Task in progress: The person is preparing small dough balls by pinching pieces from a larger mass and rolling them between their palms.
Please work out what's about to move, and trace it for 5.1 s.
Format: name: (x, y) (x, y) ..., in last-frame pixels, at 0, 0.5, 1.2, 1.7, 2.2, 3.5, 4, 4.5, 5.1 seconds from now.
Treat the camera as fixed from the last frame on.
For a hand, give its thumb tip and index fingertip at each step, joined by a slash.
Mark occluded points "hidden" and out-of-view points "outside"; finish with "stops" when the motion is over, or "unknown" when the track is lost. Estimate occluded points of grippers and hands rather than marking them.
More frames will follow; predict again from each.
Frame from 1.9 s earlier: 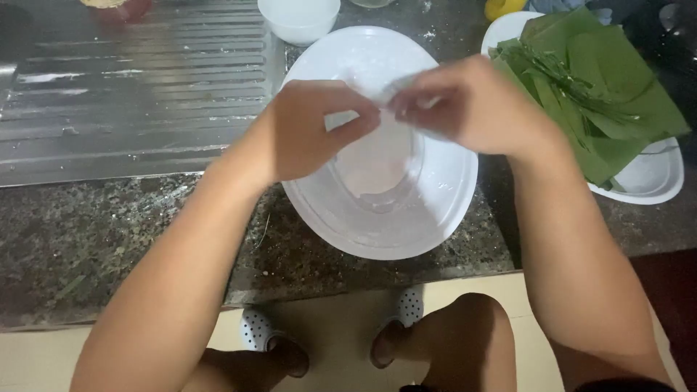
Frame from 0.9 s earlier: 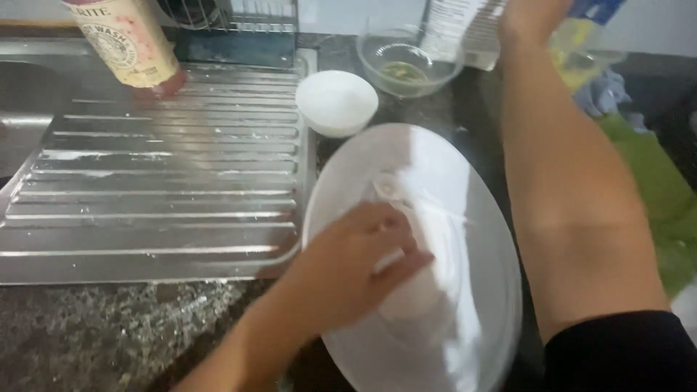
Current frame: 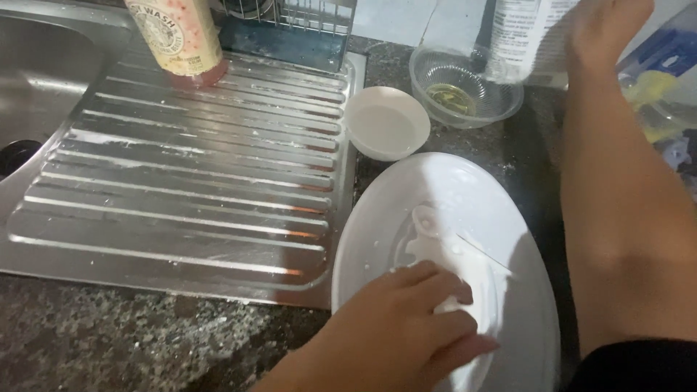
white and green flour bag: (602, 73) (696, 100) (692, 328) (640, 357) (619, 328) (620, 103) (603, 111) (580, 123) (580, 123)
left hand: (492, 346)/(462, 331) (464, 293)/(454, 284) (414, 257)/(419, 249) (415, 259)/(420, 255) (413, 270)/(426, 256) (398, 236)/(408, 224) (428, 262)/(434, 240) (419, 277)/(438, 254) (412, 290)/(423, 261)

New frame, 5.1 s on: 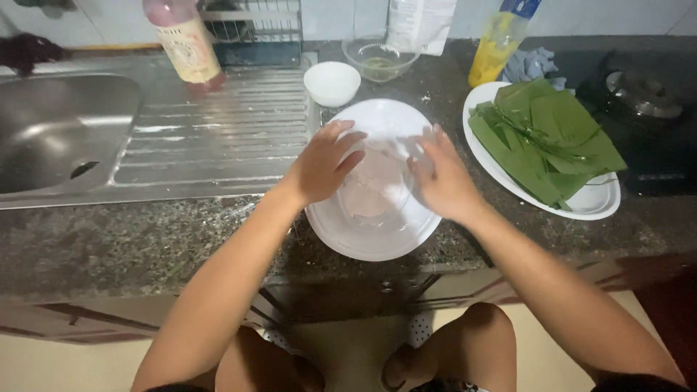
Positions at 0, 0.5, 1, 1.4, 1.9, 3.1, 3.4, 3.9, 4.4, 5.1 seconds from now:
white oval plate: (374, 180) (374, 180) (376, 190) (378, 202) (375, 202) (267, 217) stops
white dough mass: (370, 187) (370, 187) (370, 187) (370, 187) (370, 187) (364, 210) (376, 205) (378, 209) (376, 205) (403, 199)
left hand: (359, 152)/(363, 137) (358, 130)/(358, 118) (357, 140)/(362, 120) (361, 146)/(369, 129) (361, 146)/(366, 130) (359, 165)/(366, 152) (369, 220)/(372, 198) (367, 233)/(369, 188) (374, 223)/(370, 195) (384, 204)/(396, 197)
right hand: (411, 159)/(406, 140) (407, 163)/(413, 153) (416, 149)/(407, 132) (413, 156)/(407, 153) (386, 181)/(372, 172) (379, 244)/(359, 217) (397, 234)/(378, 202) (400, 222)/(386, 181) (380, 217)/(377, 178) (407, 208)/(394, 186)

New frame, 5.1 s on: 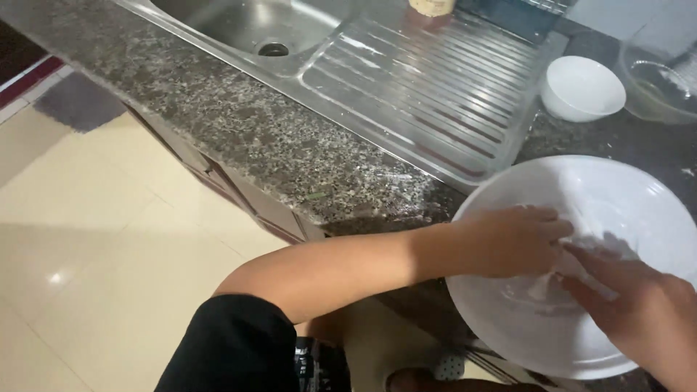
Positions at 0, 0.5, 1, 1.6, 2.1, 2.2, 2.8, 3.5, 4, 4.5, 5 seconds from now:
white plastic spoon: (577, 212) (577, 212) (577, 212) (441, 148) (489, 128) (498, 126) (550, 159) (538, 131) (525, 151) stops
white dough mass: (566, 265) (468, 233) (404, 215) (424, 198) (424, 197) (424, 196) (423, 196) (423, 196) (419, 202) (415, 194) (417, 193)
left hand: (543, 259)/(566, 262) (463, 222)/(459, 222) (382, 220)/(400, 195) (372, 208)/(397, 175) (372, 204)/(394, 185) (372, 202)/(393, 185) (356, 189)/(391, 187) (358, 192)/(389, 190) (372, 199)/(396, 176) (397, 217)/(395, 187) (400, 174)/(381, 191)
right hand: (571, 282)/(570, 246) (477, 240)/(472, 218) (427, 223)/(419, 196) (447, 178)/(445, 156) (467, 154)/(458, 136) (470, 154)/(459, 134) (477, 163)/(464, 133) (476, 133)/(465, 116) (432, 235)/(430, 164) (433, 206)/(430, 179) (450, 188)/(440, 172)

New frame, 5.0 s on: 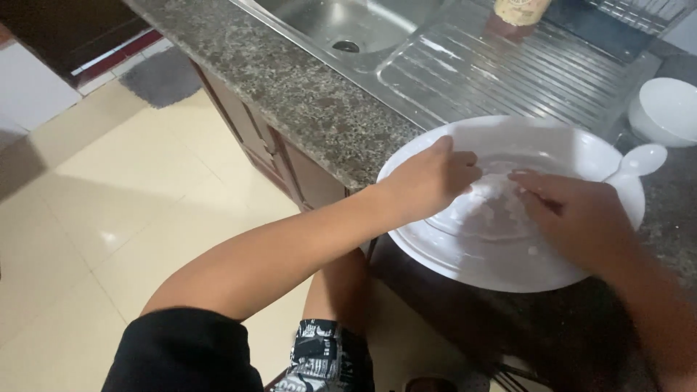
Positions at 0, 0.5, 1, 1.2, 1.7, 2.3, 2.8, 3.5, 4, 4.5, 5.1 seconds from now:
white dough mass: (488, 196) (488, 200) (494, 195) (498, 193) (500, 190) (484, 192) (479, 188) (495, 193) (488, 194) (506, 195) (502, 194)
left hand: (476, 175)/(453, 189) (467, 219)/(465, 189) (466, 215)/(458, 169) (466, 200)/(462, 173) (488, 202)/(493, 198) (454, 202)/(468, 176) (453, 190)/(470, 167) (486, 177)/(492, 172) (462, 210)/(458, 184) (489, 208)/(487, 175) (503, 223)/(500, 169)
right hand: (524, 195)/(514, 178) (521, 230)/(512, 178) (504, 226)/(544, 216) (511, 215)/(539, 228) (502, 208)/(514, 210) (475, 224)/(501, 162) (488, 196)/(488, 172) (519, 192)/(509, 176) (490, 228)/(504, 197) (527, 214)/(534, 177) (506, 213)/(518, 172)

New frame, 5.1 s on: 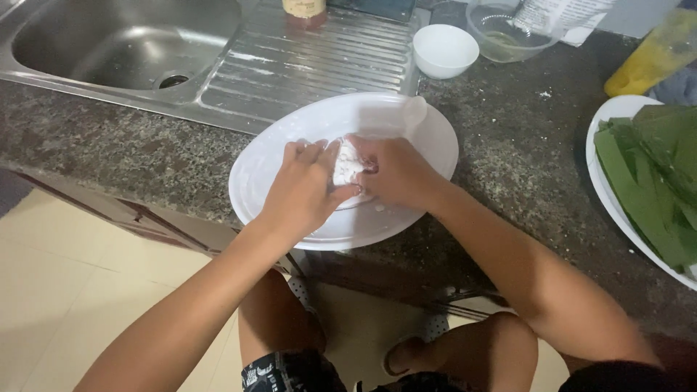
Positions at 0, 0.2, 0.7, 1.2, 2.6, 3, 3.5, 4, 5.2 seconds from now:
white plastic spoon: (411, 121) (411, 121) (420, 116) (418, 115) (396, 116) (381, 98) (383, 101) (366, 125) (366, 125)
left hand: (354, 189)/(334, 145) (359, 184)/(341, 144) (364, 176)/(350, 159) (355, 172)/(348, 167) (350, 169)/(348, 170) (351, 168)/(350, 161) (345, 168)/(351, 146) (335, 182)/(339, 153) (339, 182)/(330, 164)
right hand: (356, 179)/(353, 142) (370, 154)/(361, 126) (392, 123)/(388, 103) (410, 123)/(402, 111) (393, 147)/(402, 148) (390, 135)/(411, 141) (411, 130)/(419, 125) (382, 194)/(409, 170) (343, 211)/(371, 205)

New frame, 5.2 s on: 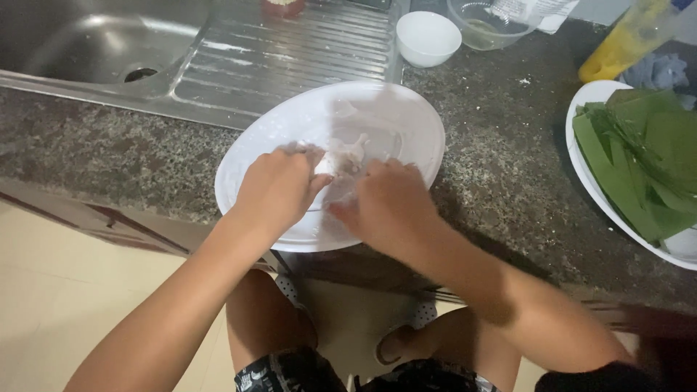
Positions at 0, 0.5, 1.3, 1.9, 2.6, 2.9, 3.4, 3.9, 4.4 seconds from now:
left hand: (328, 174)/(317, 157) (320, 167)/(311, 155) (315, 173)/(315, 157) (333, 181)/(328, 140) (344, 173)/(343, 156) (346, 168)/(343, 153) (335, 136)/(336, 133) (309, 184)/(324, 166) (314, 178)/(326, 169)
right hand: (333, 205)/(361, 196) (345, 194)/(346, 190) (355, 157)/(347, 145) (346, 186)/(360, 159) (353, 166)/(359, 163) (354, 158)/(367, 161) (370, 150)/(359, 145) (355, 160)/(344, 150) (342, 169)/(336, 136)

